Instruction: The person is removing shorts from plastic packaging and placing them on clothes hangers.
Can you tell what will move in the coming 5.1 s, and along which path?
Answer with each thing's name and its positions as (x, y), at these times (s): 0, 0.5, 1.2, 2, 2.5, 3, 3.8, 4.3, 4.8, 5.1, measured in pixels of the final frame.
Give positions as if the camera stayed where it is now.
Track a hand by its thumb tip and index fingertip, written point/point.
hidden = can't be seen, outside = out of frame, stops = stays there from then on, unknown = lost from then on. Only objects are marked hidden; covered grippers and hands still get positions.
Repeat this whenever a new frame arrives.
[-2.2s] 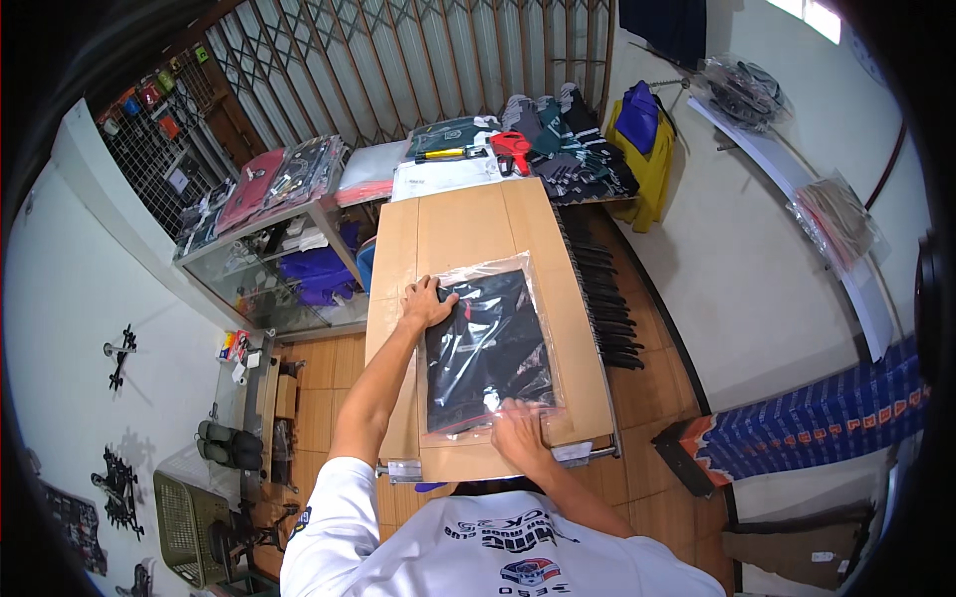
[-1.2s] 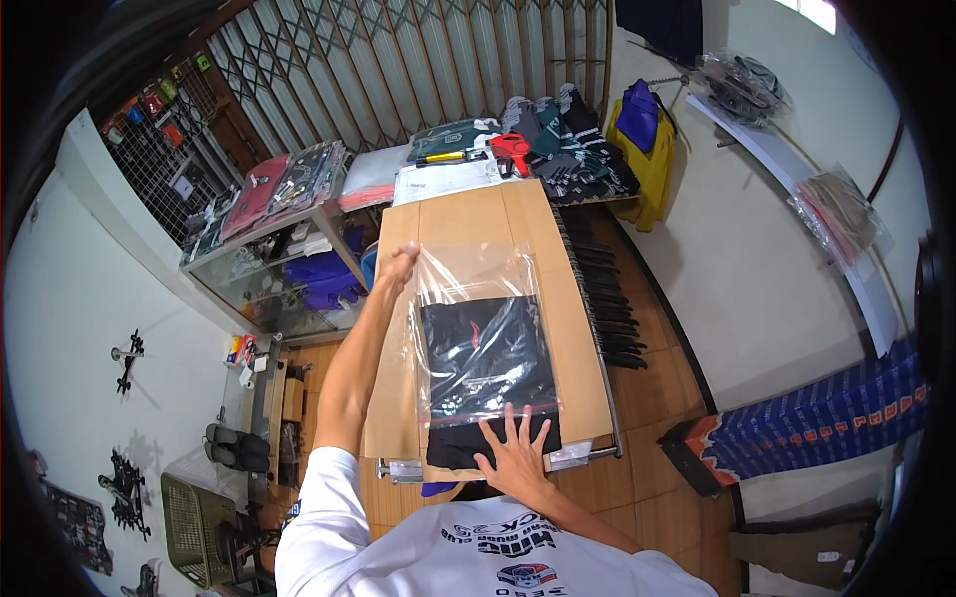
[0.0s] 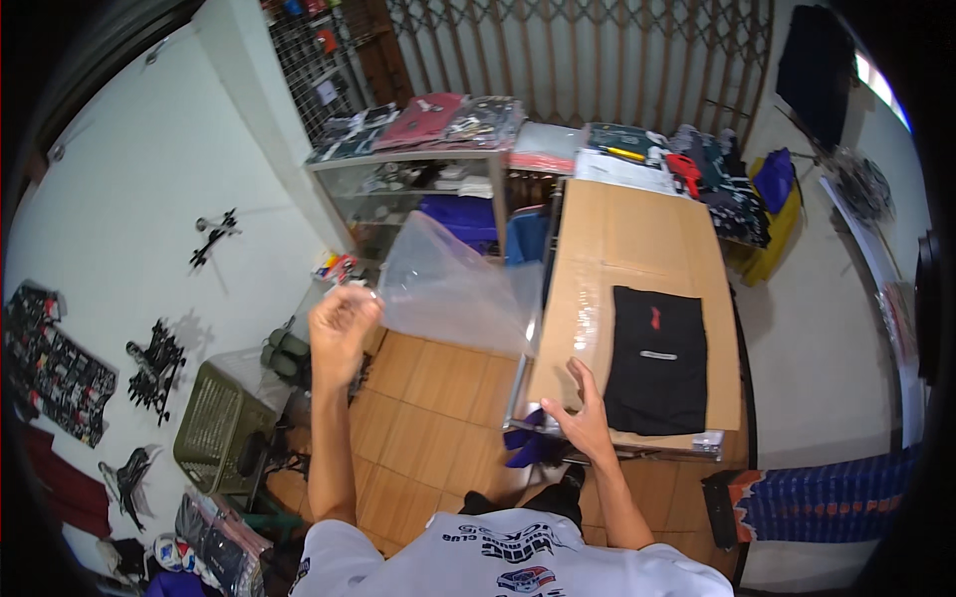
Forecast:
clear plastic bag: (456, 296) (392, 405) (384, 302) (458, 191) (524, 150) (557, 134) (548, 136) (549, 140) (549, 148) (549, 139)
left hand: (377, 303)/(376, 301) (305, 375)/(314, 375) (332, 274)/(339, 276) (431, 170)/(435, 169) (510, 118)/(514, 119) (535, 91)/(536, 94) (546, 150)/(550, 146) (534, 179)/(543, 174) (528, 192)/(535, 182) (535, 176)/(539, 169)
right hand: (547, 401)/(573, 363) (465, 380)/(463, 386) (458, 267)/(455, 275) (523, 182)/(521, 186) (589, 140)/(588, 145) (600, 111)/(609, 110) (553, 150)/(561, 144) (552, 166)/(562, 159) (551, 179)/(566, 173) (551, 176)/(563, 169)

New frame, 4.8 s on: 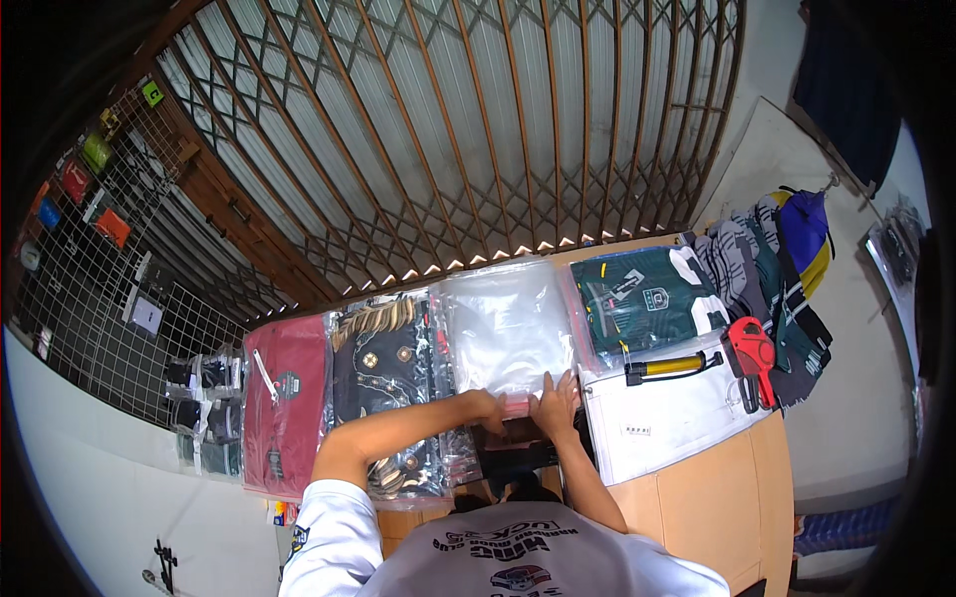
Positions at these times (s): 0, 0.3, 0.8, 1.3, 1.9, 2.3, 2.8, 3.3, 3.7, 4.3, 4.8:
black shorts: outside outside outside outside outside outside outside outside outside outside (680, 590)
left hand: (504, 438)/(499, 391) (514, 433)/(508, 394) (482, 546)/(496, 517) outside/(435, 572) outside outside outside outside outside outside outside
right hand: (531, 397)/(550, 373) (534, 404)/(548, 381) (524, 504)/(529, 493) (550, 586)/(553, 582) outside outside outside outside outside outside outside

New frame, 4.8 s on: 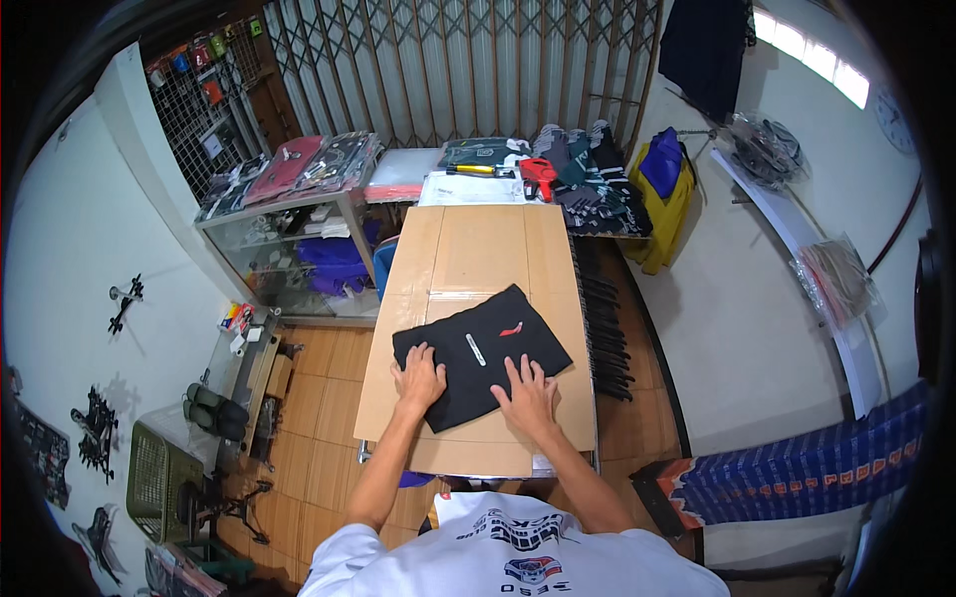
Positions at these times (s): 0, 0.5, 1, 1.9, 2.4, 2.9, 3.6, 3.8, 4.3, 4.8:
black shorts: (480, 355) (489, 348) (486, 337) (472, 372) (483, 370) (468, 376) (465, 366) stops
left hand: (443, 368)/(431, 349) (447, 323)/(433, 300) (447, 312)/(442, 307) (437, 457)/(438, 444) (465, 451)/(442, 418) (401, 505)/(382, 491) (275, 552)/(270, 546) (260, 554)/(256, 550) (203, 522)/(203, 521) (136, 500)/(137, 499)
right hand: (496, 391)/(510, 360) (481, 401)/(492, 372) (479, 385)/(490, 357) (564, 450)/(578, 440) (507, 439)/(531, 412) (454, 467)/(453, 443) (363, 490)/(361, 479) (390, 497)/(393, 494) (284, 461)/(284, 459) (147, 431)/(149, 428)

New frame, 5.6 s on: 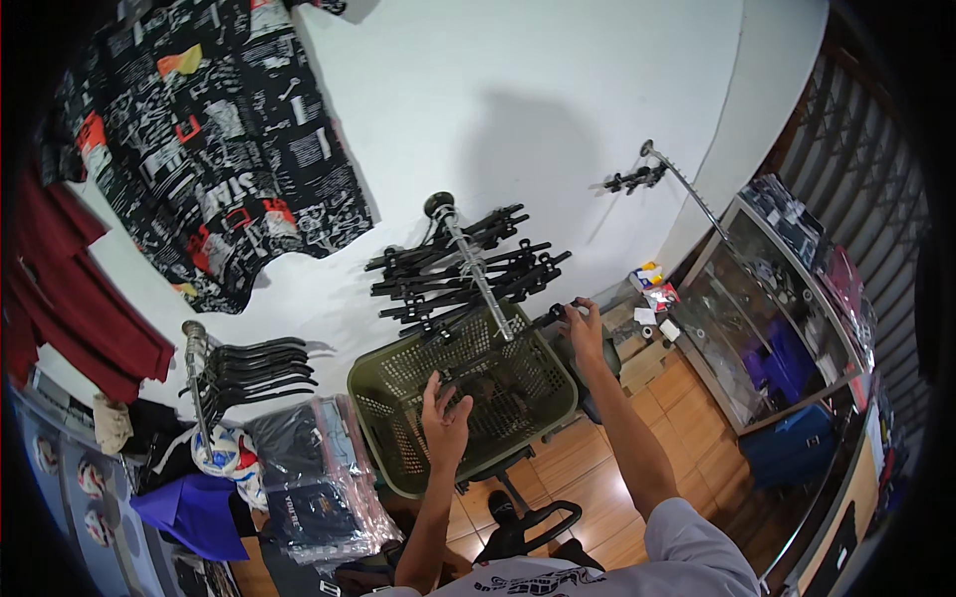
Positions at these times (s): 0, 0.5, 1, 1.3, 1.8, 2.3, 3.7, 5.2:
black shorts: (831, 555) (831, 555) (831, 555) (831, 555) (831, 555) (831, 555) (808, 570) (810, 563)
black clip hanger: (505, 343) (623, 472) outside outside outside outside (857, 518) (855, 516)
left hand: (467, 398)/(435, 374) (544, 459)/(535, 440) (700, 560)/(704, 546) (726, 584)/(729, 579) (769, 591)/(773, 584) (798, 564)/(800, 553) (834, 500)/(837, 480) (833, 499)/(832, 489)
right hand: (568, 307)/(575, 301) (667, 474)/(672, 474) outside outside outside outside (854, 533)/(855, 530) (849, 484)/(847, 483)

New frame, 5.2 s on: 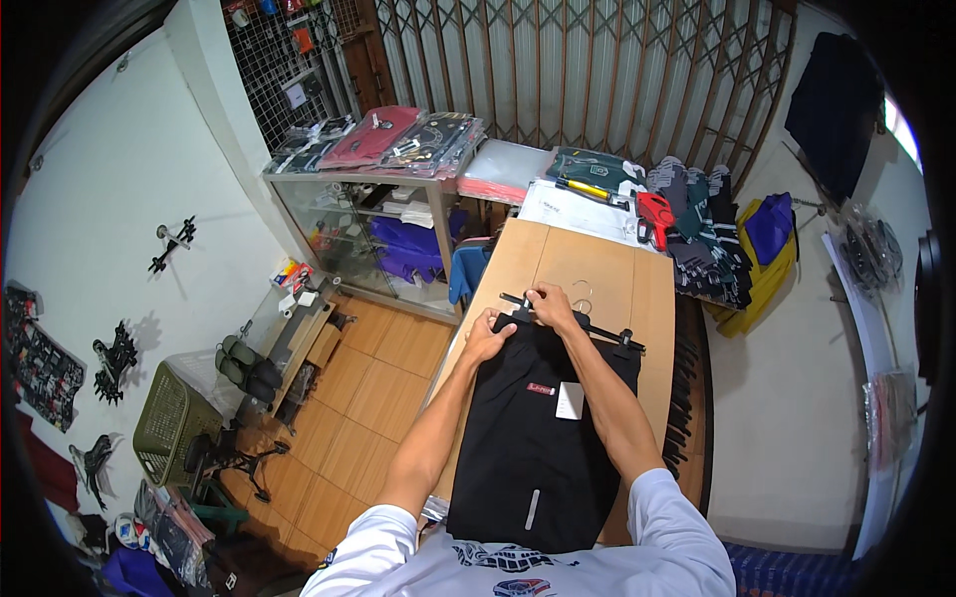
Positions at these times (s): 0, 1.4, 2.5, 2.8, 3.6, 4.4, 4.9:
black shorts: (545, 425) (542, 436) (545, 432) (548, 431) (551, 449) (530, 540) outside
black clip hanger: (577, 321) (565, 326) (564, 314) (560, 318) (597, 349) (583, 516) outside
left hand: (514, 326)/(502, 317) (518, 328)/(499, 297) (630, 289)/(607, 306) (630, 294)/(609, 309) (612, 342)/(603, 324) (475, 475)/(487, 453) outside
right hand: (529, 292)/(529, 293) (617, 361)/(649, 349) (609, 357)/(615, 351) (617, 353)/(620, 347) (636, 381)/(638, 374) (626, 579)/(644, 566) outside

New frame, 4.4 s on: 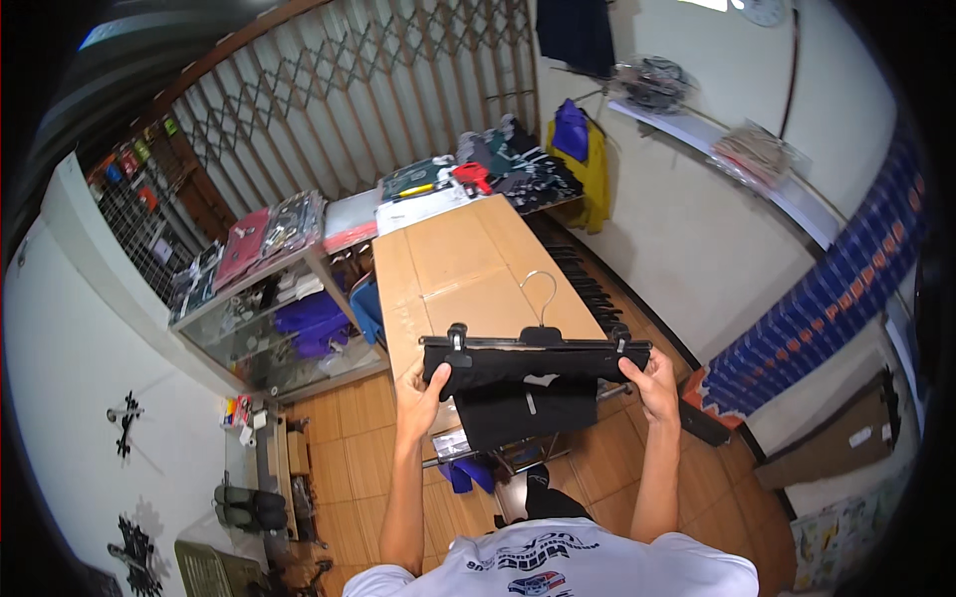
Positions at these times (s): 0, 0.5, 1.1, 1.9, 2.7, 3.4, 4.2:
black shorts: (527, 391) (651, 483) (774, 592) hidden hidden hidden hidden
black clip hanger: (539, 339) (683, 432) (798, 578) hidden hidden hidden hidden
left hand: (448, 366)/(447, 353) (592, 421)/(591, 408) (794, 537)/(792, 534) unknown
right hand: (620, 362)/(623, 347) (732, 480)/(742, 465) outside unknown

